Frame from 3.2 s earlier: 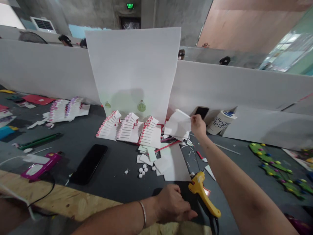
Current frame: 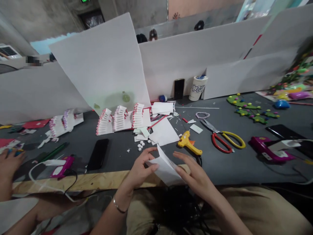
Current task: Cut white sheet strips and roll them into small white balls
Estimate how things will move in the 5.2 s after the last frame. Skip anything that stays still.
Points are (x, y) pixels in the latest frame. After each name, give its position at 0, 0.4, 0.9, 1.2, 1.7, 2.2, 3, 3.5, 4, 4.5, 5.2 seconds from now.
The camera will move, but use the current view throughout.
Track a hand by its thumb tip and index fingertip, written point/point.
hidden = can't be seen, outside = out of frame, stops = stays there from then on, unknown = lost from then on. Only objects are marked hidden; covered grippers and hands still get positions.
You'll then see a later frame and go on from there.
white paper sheet: (165, 168) (172, 165) (165, 156) (156, 142) (160, 133) (156, 131) (157, 131) (163, 133) stops
red and yellow handled scissors: (220, 134) (220, 134) (220, 134) (216, 132) (223, 132) (193, 159) (196, 159) (192, 158) stops
left hand: (158, 166)/(156, 167) (159, 157)/(153, 141) (163, 157)/(161, 153) (153, 142)/(153, 140) (156, 131)/(159, 130) (150, 129)/(152, 127) (152, 130)/(153, 126) (164, 135)/(162, 129) (166, 138)/(164, 131) stops
right hand: (176, 169)/(173, 157) (175, 157)/(170, 161) (186, 150)/(180, 148) (221, 139)/(220, 136) (218, 133)/(220, 128) (194, 152)/(180, 162) (196, 150)/(184, 161) (193, 148)/(178, 157) stops

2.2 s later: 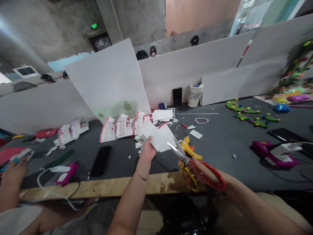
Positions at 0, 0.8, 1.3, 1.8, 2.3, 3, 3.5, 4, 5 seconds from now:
white paper sheet: (156, 137) (158, 137) (163, 138) (163, 139) (162, 139) (162, 139) (164, 140) (164, 140) (166, 142)
left hand: (151, 136)/(153, 133) (152, 136)/(154, 132) (164, 141)/(162, 135) (165, 143)/(164, 137) (165, 143)/(163, 139) (165, 144)/(163, 139) (169, 145)/(166, 135) (169, 145)/(167, 135) (170, 147)/(169, 141)

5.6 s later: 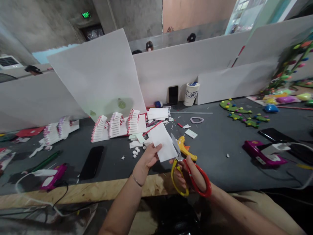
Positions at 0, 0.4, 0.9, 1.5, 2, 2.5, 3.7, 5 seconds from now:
white paper sheet: (163, 143) (164, 144) (164, 144) (167, 146) (167, 147) (165, 145) (167, 150) (171, 153)
red and yellow handled scissors: (184, 166) (184, 166) (184, 166) (184, 165) (183, 165) (182, 165) (187, 162) (194, 157)
left hand: (164, 146)/(165, 143) (167, 148)/(167, 144) (167, 148)/(166, 144) (171, 151)/(170, 147) (171, 151)/(171, 148) (166, 145)/(167, 143) (172, 151)/(172, 149) (173, 153)/(173, 152)
right hand: (186, 155)/(175, 166) (187, 155)/(180, 176) (186, 155)/(181, 176) (188, 153)/(177, 173) unknown

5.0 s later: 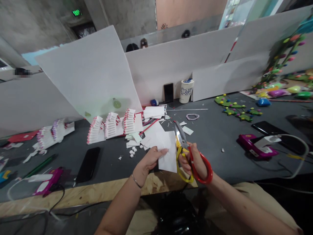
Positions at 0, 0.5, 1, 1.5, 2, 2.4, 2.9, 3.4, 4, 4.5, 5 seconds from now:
white paper sheet: (167, 151) (156, 143) (155, 143) (153, 147) (153, 152) (163, 162) (151, 148) (153, 156) (154, 170) stops
red and yellow handled scissors: (188, 154) (211, 140) stops
white paper half sheet: hidden hidden hidden hidden hidden (173, 147) (175, 143) (166, 134) stops
left hand: (169, 151)/(169, 150) (157, 140)/(156, 138) (154, 139)/(156, 140) (152, 139)/(153, 139) (154, 142)/(156, 143) (168, 154)/(167, 153) (150, 139)/(153, 138) (148, 163)/(150, 161) (143, 181)/(147, 179) (142, 174)/(138, 180) (142, 174)/(138, 180)
right hand: (193, 142)/(182, 152) (207, 141)/(210, 135) (175, 161)/(174, 159) (179, 155)/(177, 155) (176, 156)/(178, 159) (174, 158)/(177, 161) (176, 143)/(181, 152) (166, 159)/(163, 146) (170, 173)/(168, 175) (166, 165)/(172, 169) (165, 163)/(173, 169)

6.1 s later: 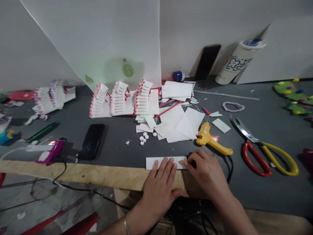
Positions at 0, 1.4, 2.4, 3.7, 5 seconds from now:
white paper sheet: (166, 163) (167, 165) (171, 174) (165, 183) (182, 205)
left hand: (184, 194)/(176, 166) (148, 172)/(150, 166) (157, 170)/(154, 176) (165, 184)/(168, 168) (200, 203)/(191, 199)
right hand: (185, 158)/(190, 163) (181, 175)/(177, 161) (188, 170)/(185, 172) (177, 203)/(169, 198) (196, 195)/(191, 190)

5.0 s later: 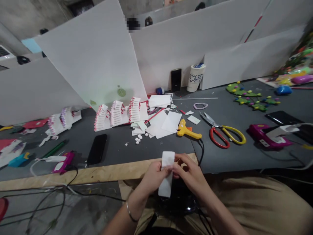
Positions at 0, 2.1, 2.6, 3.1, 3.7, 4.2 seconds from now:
white paper sheet: (167, 174) (154, 125) (157, 127) (159, 128) (158, 128) (161, 129)
red and yellow handled scissors: (221, 129) hidden hidden (184, 153) (184, 153) hidden
left hand: (175, 166)/(174, 170) (157, 126)/(158, 127) (165, 130)/(164, 130) (165, 131)/(165, 130) (165, 131)/(166, 130) (169, 133)/(170, 134)

